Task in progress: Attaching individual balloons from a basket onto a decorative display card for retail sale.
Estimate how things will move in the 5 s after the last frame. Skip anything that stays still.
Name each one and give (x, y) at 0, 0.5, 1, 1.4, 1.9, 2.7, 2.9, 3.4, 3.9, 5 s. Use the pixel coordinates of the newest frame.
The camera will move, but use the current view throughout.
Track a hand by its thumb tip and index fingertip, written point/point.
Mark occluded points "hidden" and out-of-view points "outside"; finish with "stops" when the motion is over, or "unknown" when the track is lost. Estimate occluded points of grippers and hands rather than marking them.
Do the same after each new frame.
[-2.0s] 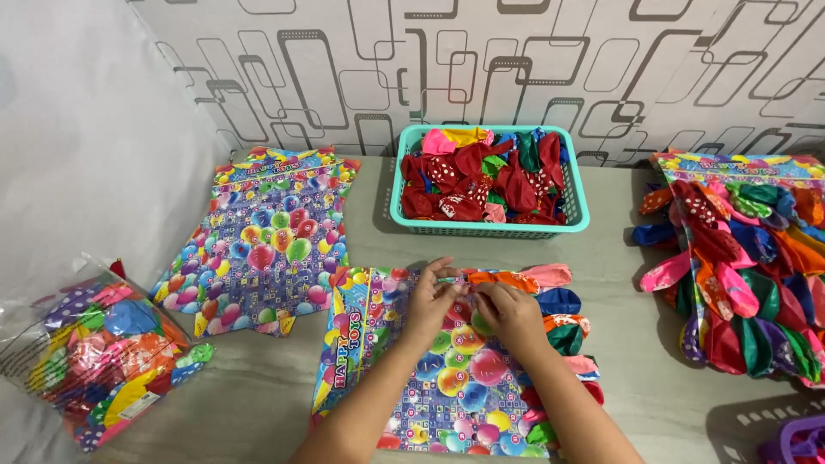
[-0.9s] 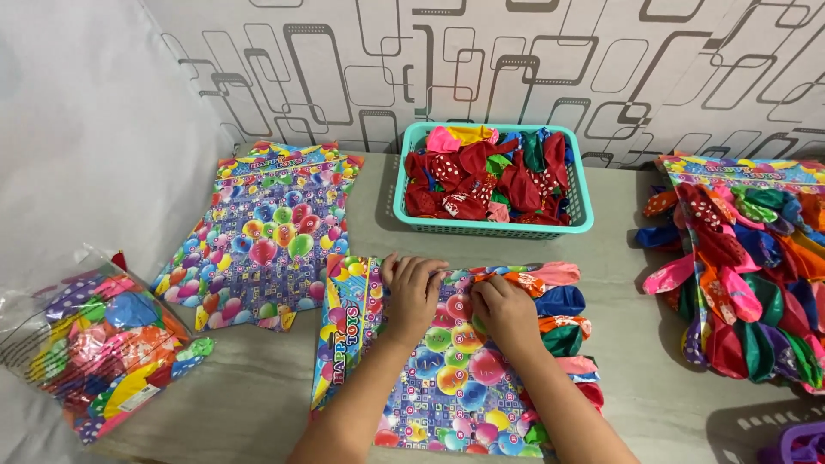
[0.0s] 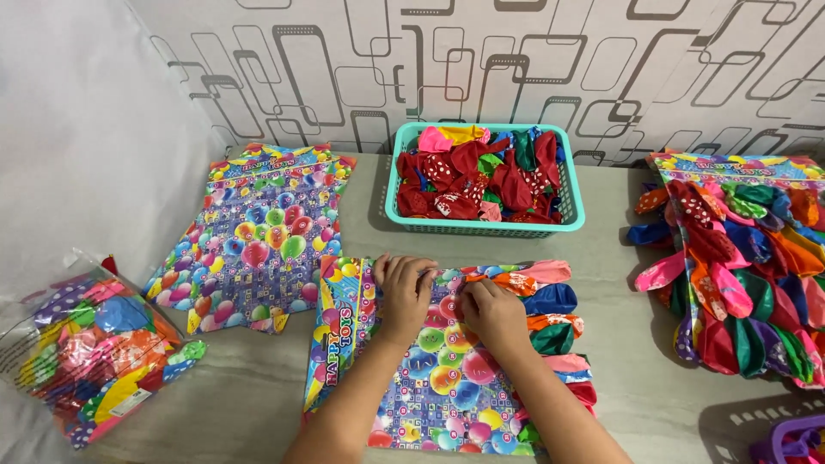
plain red balloon: (464, 290) (465, 287) (462, 286) (465, 292) (465, 294) (470, 292) (483, 295) (480, 292) (492, 299) (492, 299)
red balloon with orange dots: (513, 187) (513, 187) (513, 187) (513, 187) (513, 187) (513, 187) (513, 187) (513, 187) (513, 187) (543, 294)
left hand: (437, 269)/(434, 265) (427, 267)/(430, 262) (430, 269)/(435, 264) (430, 269)/(435, 266) (431, 269)/(436, 266) (429, 272)/(432, 262) (432, 280)/(434, 271) (446, 298)/(440, 274) (464, 325)/(443, 273) (466, 328)/(451, 272)
right hand: (464, 295)/(466, 294) (464, 299)/(465, 291) (468, 284)/(461, 282) (475, 284)/(465, 279) (474, 285)/(461, 280) (481, 285)/(477, 276) (504, 274)/(504, 267) (491, 278)/(498, 262) (534, 221)/(524, 208) (554, 276)/(552, 272)

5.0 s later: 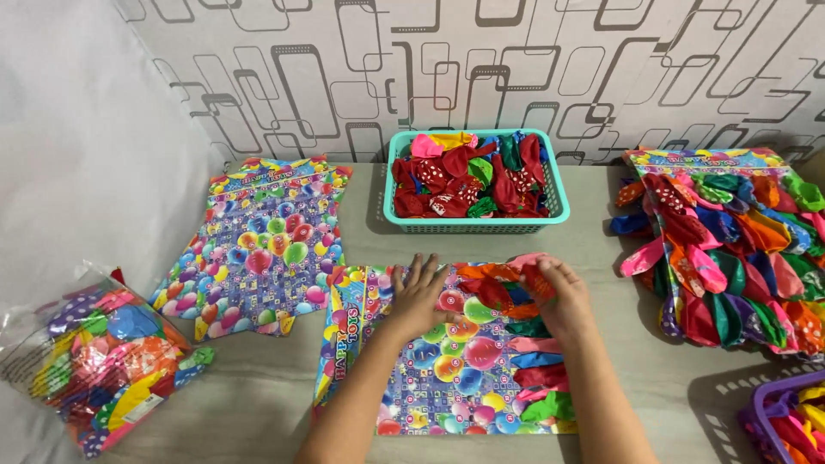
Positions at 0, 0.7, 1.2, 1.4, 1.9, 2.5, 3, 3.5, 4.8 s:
red balloon with orange dots: (536, 281) (532, 202) (509, 195) (502, 193) stops
dark green balloon: (482, 208) (482, 208) (481, 187) (505, 204) (457, 280) (473, 292) (497, 292) (510, 284) (466, 296)
left hand: (466, 318)/(448, 268) (469, 316)/(458, 269) (467, 317)/(457, 270) (463, 309)/(455, 272) (465, 296)/(465, 303) (491, 314)/(474, 283) (476, 316)/(474, 305) (471, 337)/(457, 287) (461, 293)/(466, 295)
right hand: (545, 265)/(543, 262) (541, 194)/(532, 181) (487, 186)/(483, 179) (520, 206)/(512, 200) (477, 293)/(472, 289) (475, 288)/(474, 286) (529, 267)/(527, 268) (506, 289)/(503, 281) (473, 299)/(468, 295)

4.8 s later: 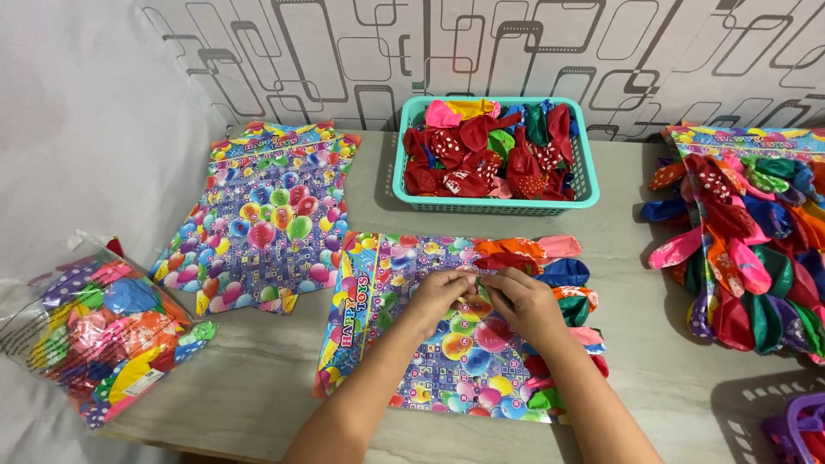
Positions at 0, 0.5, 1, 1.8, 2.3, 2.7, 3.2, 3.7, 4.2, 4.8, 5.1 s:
Happy Toys display card being filled: (442, 326) (442, 326) (446, 327) (440, 322) (440, 320) (440, 320) (441, 319) (444, 316) (450, 308) (444, 297) (443, 299)
dark green balloon: (481, 285) (485, 286) (505, 284) (487, 290) (490, 286) (492, 283) (494, 280) (488, 272) (501, 269) (502, 258) (502, 258)
left hand: (474, 279)/(480, 281) (474, 283)/(482, 280) (367, 253)/(357, 243) (352, 262)/(361, 243) (354, 261)/(362, 243) (354, 262)/(363, 245) (352, 257)/(359, 240) (355, 259)/(357, 238) (351, 251)/(353, 233) (380, 244)/(367, 218) (423, 266)/(420, 241)
right hand: (488, 287)/(483, 282) (487, 285)/(486, 282) (497, 278)/(494, 273) (491, 279)/(487, 277) (483, 281)/(482, 278) (484, 288)/(481, 283) (497, 285)/(501, 275) (481, 291)/(485, 257) (523, 278)/(519, 245) (519, 259)/(526, 236) (487, 193)/(486, 179)

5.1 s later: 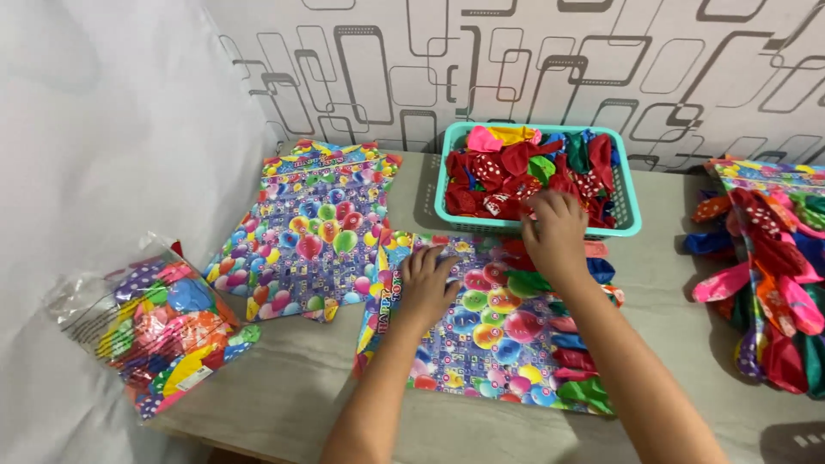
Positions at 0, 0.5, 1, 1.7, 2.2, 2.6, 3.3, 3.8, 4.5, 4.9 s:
Happy Toys display card being filled: (477, 320) (479, 320) (485, 318) (484, 316) (484, 316) (484, 316) (484, 316) (480, 318) (497, 324) (495, 327)
bright pink balloon: (483, 139) (493, 139) (593, 304) (518, 319) (517, 314) (513, 322) (510, 322) (547, 309) hidden hidden
left hand: (459, 286)/(456, 261) (460, 282)/(457, 259) (445, 275)/(454, 257) (520, 330)/(517, 295) (506, 318)/(500, 284) (502, 315)/(495, 285) (501, 318)/(499, 283) (388, 274)/(373, 250) (428, 284)/(427, 280) (427, 288)/(430, 284)
right hand: (526, 218)/(525, 204) (496, 148)/(498, 152) (605, 277)/(609, 258) (519, 316)/(514, 307) (515, 314)/(506, 303) (519, 323)/(513, 318) (511, 324)/(511, 322) (544, 303)/(542, 299) stops

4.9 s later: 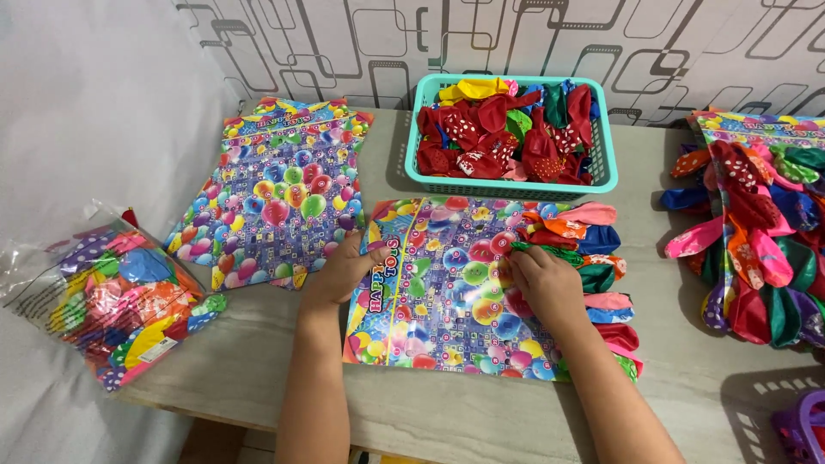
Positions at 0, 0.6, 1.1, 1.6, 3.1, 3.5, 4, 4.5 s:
salmon pink balloon: (516, 170) (516, 170) (516, 170) (516, 170) (516, 170) (512, 169) (556, 267) (508, 301)
left hand: (391, 249)/(395, 244) (401, 250)/(408, 249) (406, 248)/(410, 251) (405, 243)/(407, 247) (362, 227)/(349, 197) (396, 231)/(399, 207) (433, 251)/(451, 236) (508, 296)/(508, 281)
right hand: (512, 261)/(515, 260) (510, 260)/(511, 257) (512, 258)/(514, 257) (506, 260)/(508, 257) (546, 227)/(543, 214) (502, 159)/(514, 176) (572, 253)/(585, 247) (516, 297)/(518, 291)

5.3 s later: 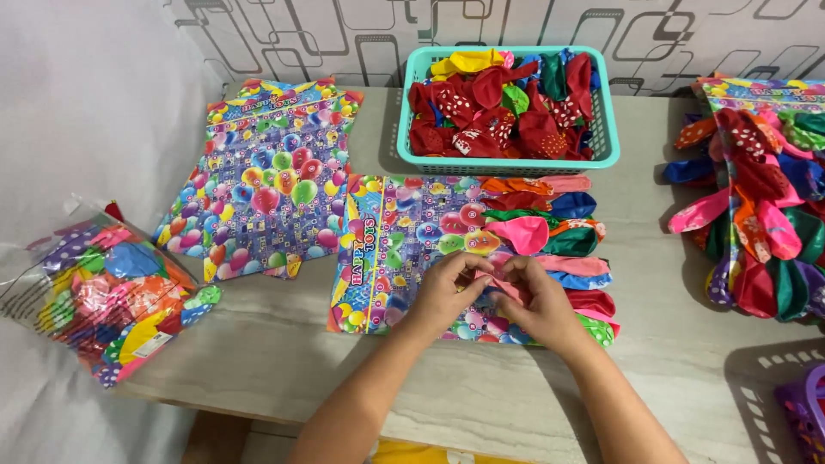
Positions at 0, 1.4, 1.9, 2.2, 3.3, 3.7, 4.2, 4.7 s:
salmon pink balloon: (500, 286) (498, 290) (499, 294) (498, 319) (498, 321) (522, 324) (522, 318) (534, 317)
left hand: (491, 278)/(493, 265) (488, 286)/(474, 240) (493, 324)/(494, 250) (470, 344)/(485, 265) (479, 332)/(498, 270) (474, 338)/(488, 289) (478, 290)/(482, 260) (469, 280)/(473, 262)
right hand: (494, 300)/(500, 271) (498, 291)/(493, 287) (496, 295)/(499, 294) (489, 322)/(488, 322) (499, 320)/(499, 314) (533, 319)/(539, 319) (528, 287)/(531, 264) (549, 250)/(543, 243)

